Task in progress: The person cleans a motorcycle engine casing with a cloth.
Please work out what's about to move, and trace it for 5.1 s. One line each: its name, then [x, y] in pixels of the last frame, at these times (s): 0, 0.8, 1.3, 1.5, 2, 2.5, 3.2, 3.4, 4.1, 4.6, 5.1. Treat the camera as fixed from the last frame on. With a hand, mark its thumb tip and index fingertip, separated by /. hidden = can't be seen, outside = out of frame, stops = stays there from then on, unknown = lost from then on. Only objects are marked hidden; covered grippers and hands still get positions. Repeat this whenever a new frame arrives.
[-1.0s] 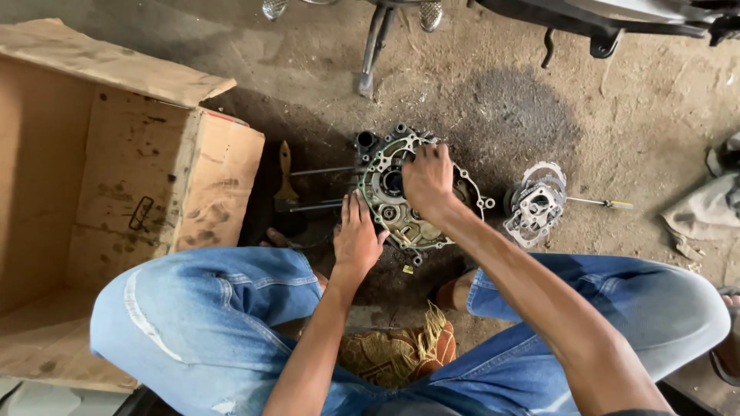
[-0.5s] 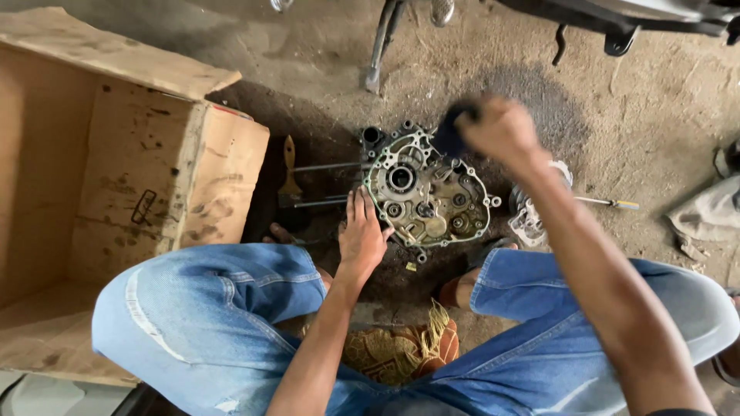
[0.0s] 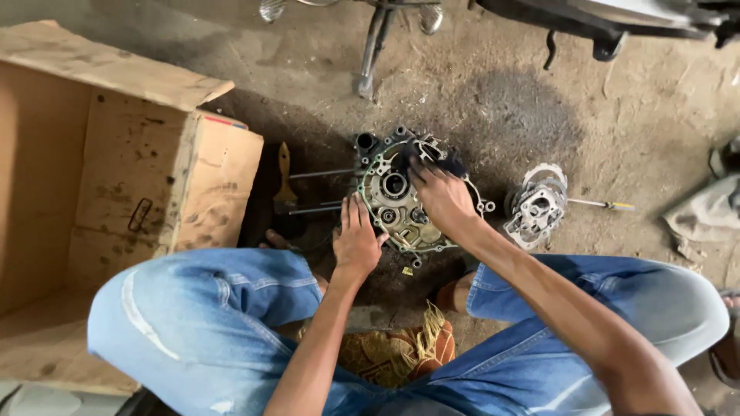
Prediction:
dark cleaning cloth: [430, 165] [442, 227] [429, 212] [477, 155] [446, 145] [449, 149] [450, 152] [460, 166] [463, 169] [477, 191] [481, 213]
left hand: [387, 236]/[356, 195] [388, 239]/[354, 195] [388, 238]/[350, 198] [400, 251]/[353, 197] [403, 252]/[351, 195] [401, 252]/[346, 196] [401, 251]/[347, 193] [401, 251]/[345, 193] [403, 250]/[348, 192] [400, 248]/[348, 187] [397, 248]/[344, 187]
right hand: [428, 179]/[412, 157] [457, 229]/[436, 211] [449, 222]/[428, 201] [484, 152]/[482, 132] [446, 164]/[440, 150] [445, 164]/[445, 151] [440, 161]/[449, 149] [453, 175]/[454, 163] [456, 176]/[467, 162] [471, 200]/[483, 192] [469, 245]/[479, 220]

